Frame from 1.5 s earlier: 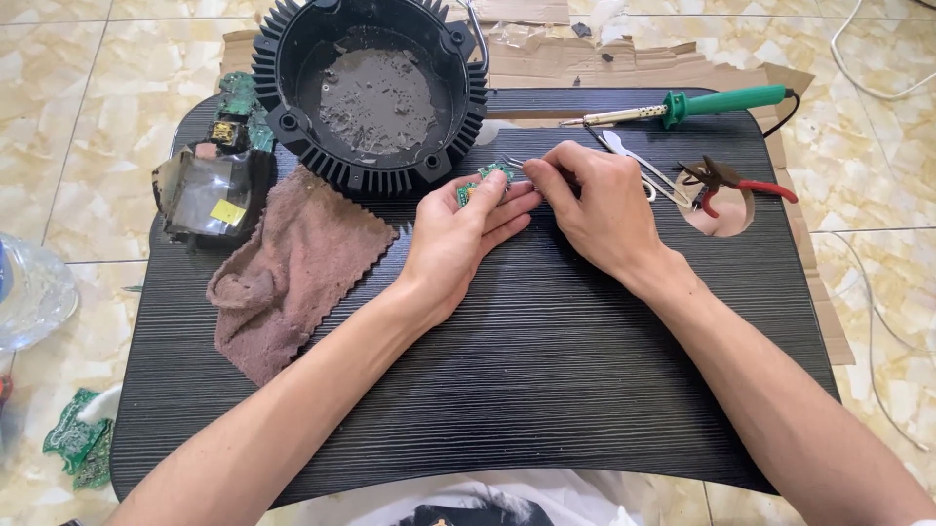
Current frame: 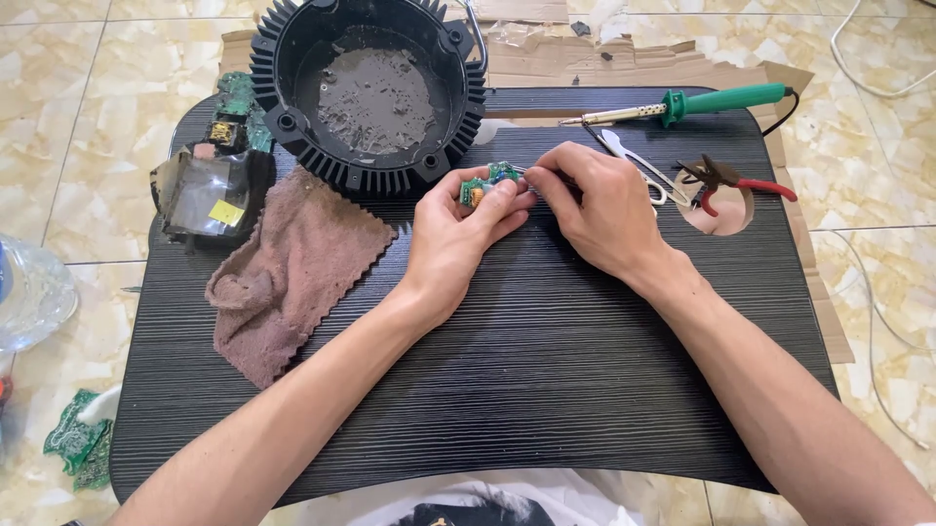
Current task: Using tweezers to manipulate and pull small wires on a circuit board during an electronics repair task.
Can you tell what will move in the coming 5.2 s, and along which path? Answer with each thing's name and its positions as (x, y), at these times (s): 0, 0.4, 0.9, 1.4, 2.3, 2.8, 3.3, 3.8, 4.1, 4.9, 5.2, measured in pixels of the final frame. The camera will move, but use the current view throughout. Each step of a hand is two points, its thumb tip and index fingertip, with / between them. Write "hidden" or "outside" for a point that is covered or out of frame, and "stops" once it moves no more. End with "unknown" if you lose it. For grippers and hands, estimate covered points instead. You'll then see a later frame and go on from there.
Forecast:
curved metal tweezers: (532, 172) (555, 169) (535, 174) (534, 176) (534, 176) (527, 183) (536, 179) (524, 180) (536, 175) (527, 174) (525, 173)
left hand: (507, 180)/(494, 169) (495, 171)/(500, 170) (487, 167)/(498, 168) (484, 165)/(498, 171) (495, 172)/(505, 173) (493, 176)/(506, 183) (500, 176)/(508, 171) (492, 169)/(503, 167) (499, 170)/(507, 160) (490, 167)/(503, 163) (489, 166)/(502, 164)
right hand: (536, 169)/(538, 180) (541, 158)/(546, 173) (533, 167)/(538, 185) (535, 169)/(537, 184) (533, 167)/(541, 186) (532, 178)/(546, 199) (538, 173)/(549, 198) (533, 179)/(536, 191) (537, 179)/(539, 185) (528, 178)/(533, 185) (532, 176)/(529, 180)

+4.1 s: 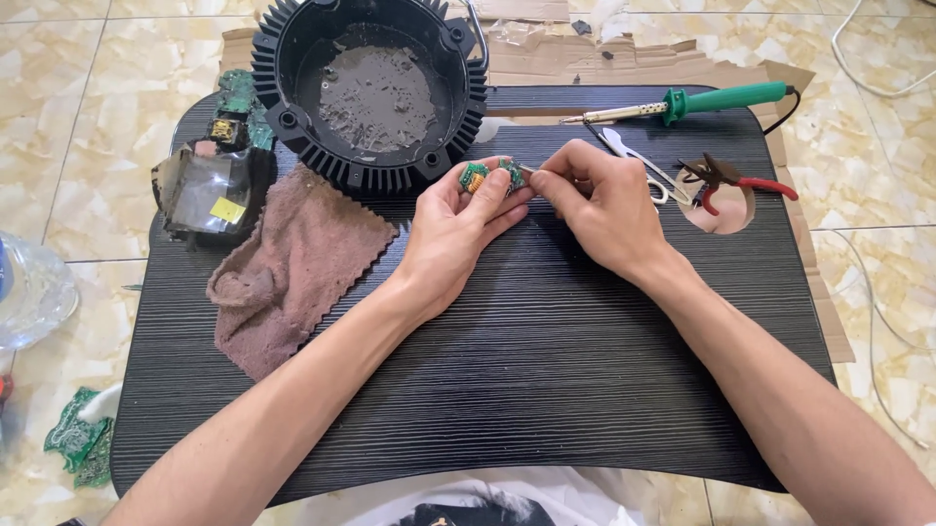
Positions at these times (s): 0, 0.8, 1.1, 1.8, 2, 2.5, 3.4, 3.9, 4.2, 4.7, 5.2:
curved metal tweezers: (538, 174) (529, 172) (527, 171) (528, 169) (531, 167) (528, 170) (532, 166) (532, 168) (565, 153) (545, 124) (554, 131)
right hand: (539, 177)/(541, 184) (530, 177)/(534, 183) (534, 174)/(531, 178) (532, 174)/(532, 174) (536, 173)/(536, 176) (534, 171)/(533, 181) (533, 170)/(540, 174) (532, 175)/(539, 175) (544, 148)/(554, 152) (550, 132)/(546, 117) (559, 147)/(550, 128)

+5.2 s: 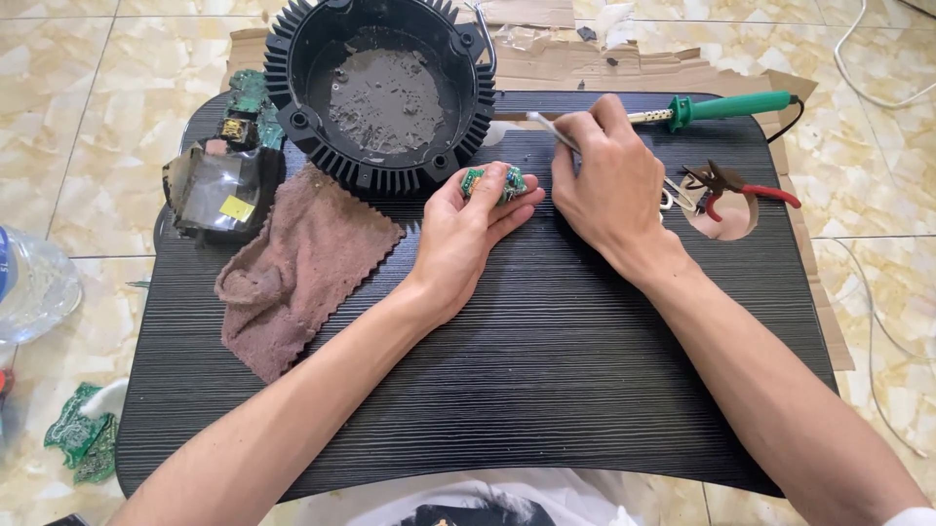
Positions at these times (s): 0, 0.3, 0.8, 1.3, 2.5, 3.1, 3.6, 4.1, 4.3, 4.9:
small green circuit board: (491, 181) (494, 183) (493, 185) (497, 184) (501, 184) (502, 189) (498, 189) (505, 189) (519, 186) (526, 200)
curved metal tweezers: (560, 136) (556, 142) (551, 127) (557, 170) (549, 184) (540, 184) (533, 185) (536, 184) (547, 182) (543, 189)
left hand: (497, 165)/(512, 167) (499, 167)/(512, 168) (498, 169)/(512, 170) (484, 162)/(507, 168) (512, 184)/(505, 168) (519, 196)/(513, 163) (514, 191)/(508, 162) (521, 190)/(516, 165) (525, 205)/(517, 178) (532, 214)/(525, 192)
right hand: (565, 152)/(556, 133) (568, 161)/(562, 143) (548, 145)/(541, 125) (548, 173)/(540, 158) (548, 188)/(542, 179) (541, 184)/(532, 173) (542, 189)/(535, 185) (543, 185)/(535, 185) (557, 180)/(554, 181) (553, 186)/(561, 188)

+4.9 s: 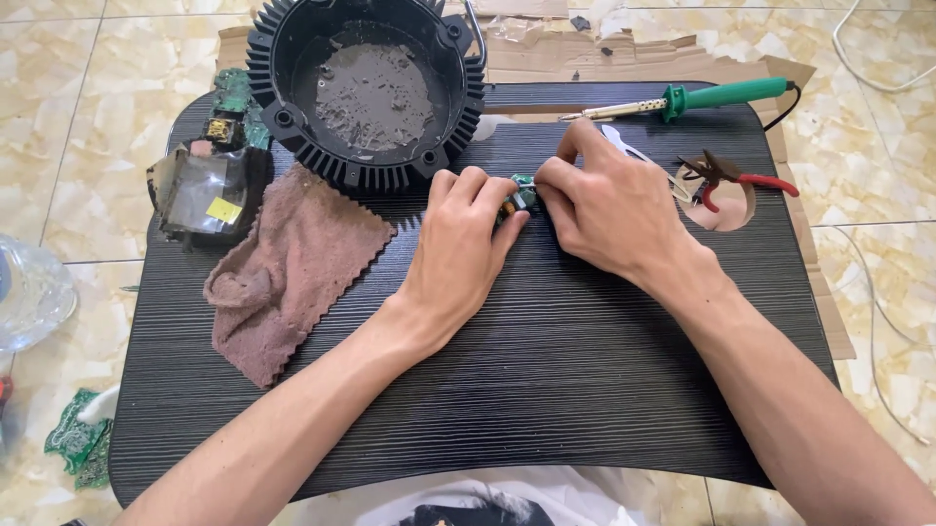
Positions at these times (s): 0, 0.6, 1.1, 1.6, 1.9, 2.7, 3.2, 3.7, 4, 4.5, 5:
right hand: (546, 181)/(554, 183) (546, 184)/(559, 187) (549, 191)/(560, 195) (548, 192)/(560, 194) (546, 193)/(561, 195) (555, 187)/(567, 196) (554, 189)/(564, 198) (553, 190)/(564, 198) (554, 192)/(567, 200) (553, 199)/(564, 204) (550, 200)/(561, 204)

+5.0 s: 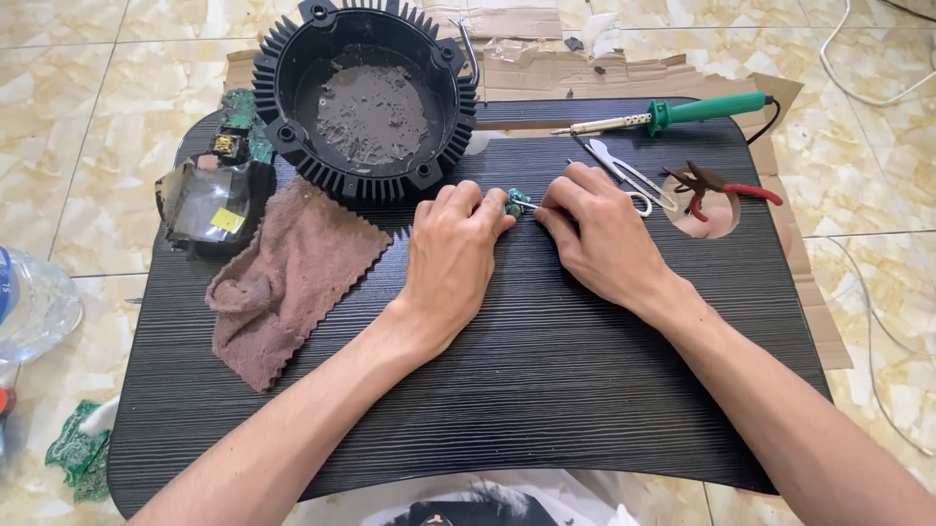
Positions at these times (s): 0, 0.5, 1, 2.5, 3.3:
small green circuit board: (513, 203) (513, 205) (507, 196) (500, 188) (497, 184)
curved metal tweezers: (532, 206) (533, 207) (546, 201) (542, 177) (558, 168)
left hand: (518, 211)/(506, 192) (516, 213)/(502, 196) (511, 215)/(501, 197) (505, 185)/(504, 169) (508, 193)/(498, 169)
right hand: (539, 211)/(550, 214) (539, 210)/(550, 212) (537, 200)/(552, 200) (540, 176)/(526, 170) (546, 166)/(538, 156)

